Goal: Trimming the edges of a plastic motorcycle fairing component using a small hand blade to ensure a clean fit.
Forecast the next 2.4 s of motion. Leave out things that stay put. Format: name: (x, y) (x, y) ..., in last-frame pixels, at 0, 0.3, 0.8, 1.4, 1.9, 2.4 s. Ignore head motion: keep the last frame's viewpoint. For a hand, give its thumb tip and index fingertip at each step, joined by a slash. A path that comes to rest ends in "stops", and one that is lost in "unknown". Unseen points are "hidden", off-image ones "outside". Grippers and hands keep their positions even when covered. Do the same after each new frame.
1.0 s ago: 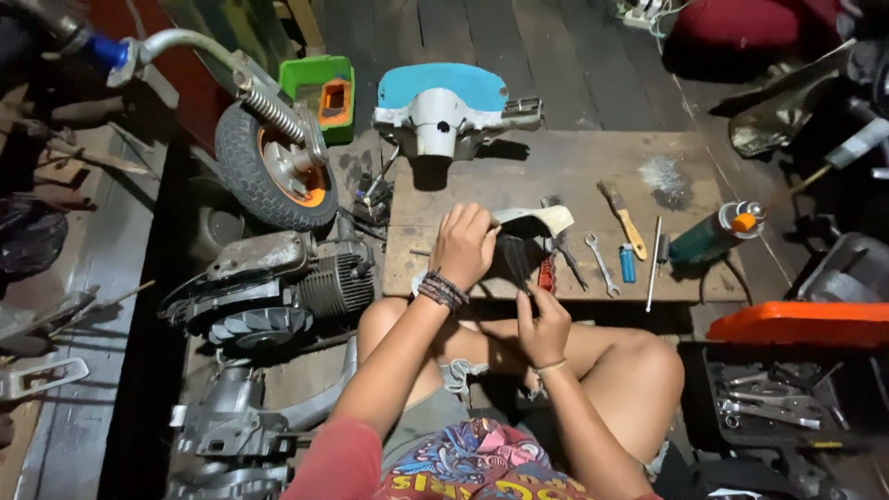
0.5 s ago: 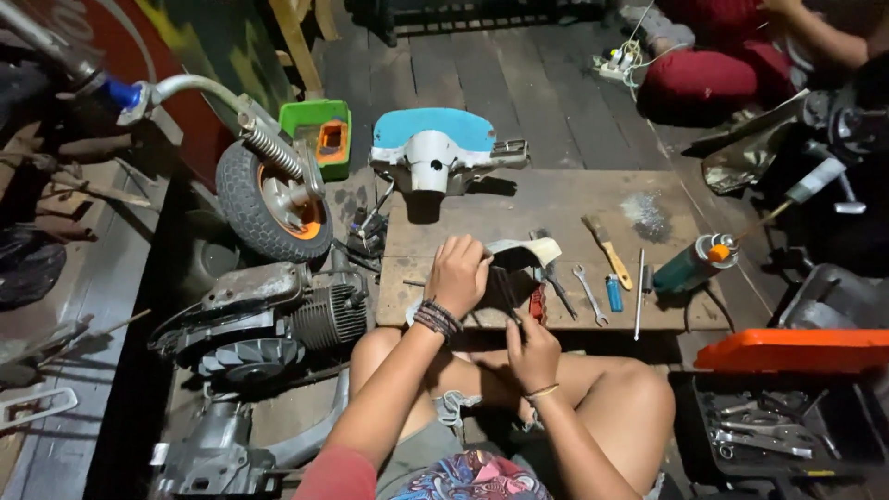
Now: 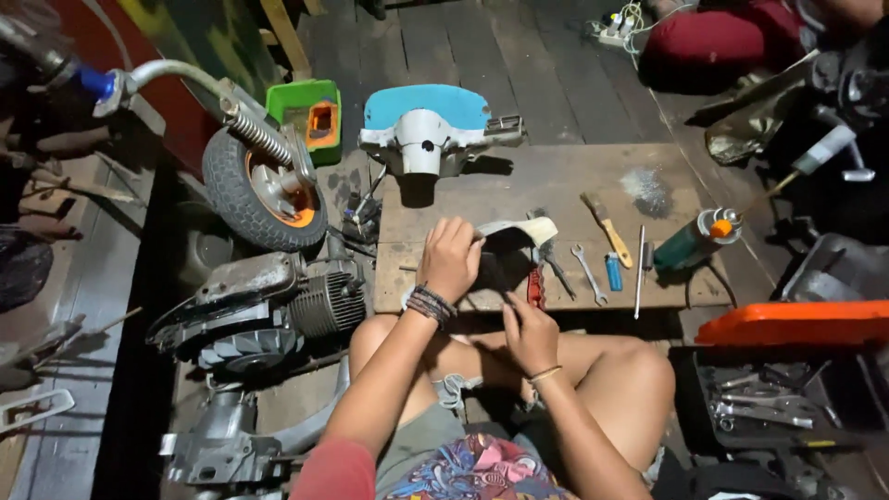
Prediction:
dark hand blade tool: (499, 279) (504, 252) (497, 263) (503, 271) (529, 258) (535, 245)
right hand: (506, 310)/(508, 298) (505, 280)/(507, 268) (503, 290)/(506, 277) (504, 300)/(506, 285) (522, 290)/(529, 277) (524, 276)/(532, 262)

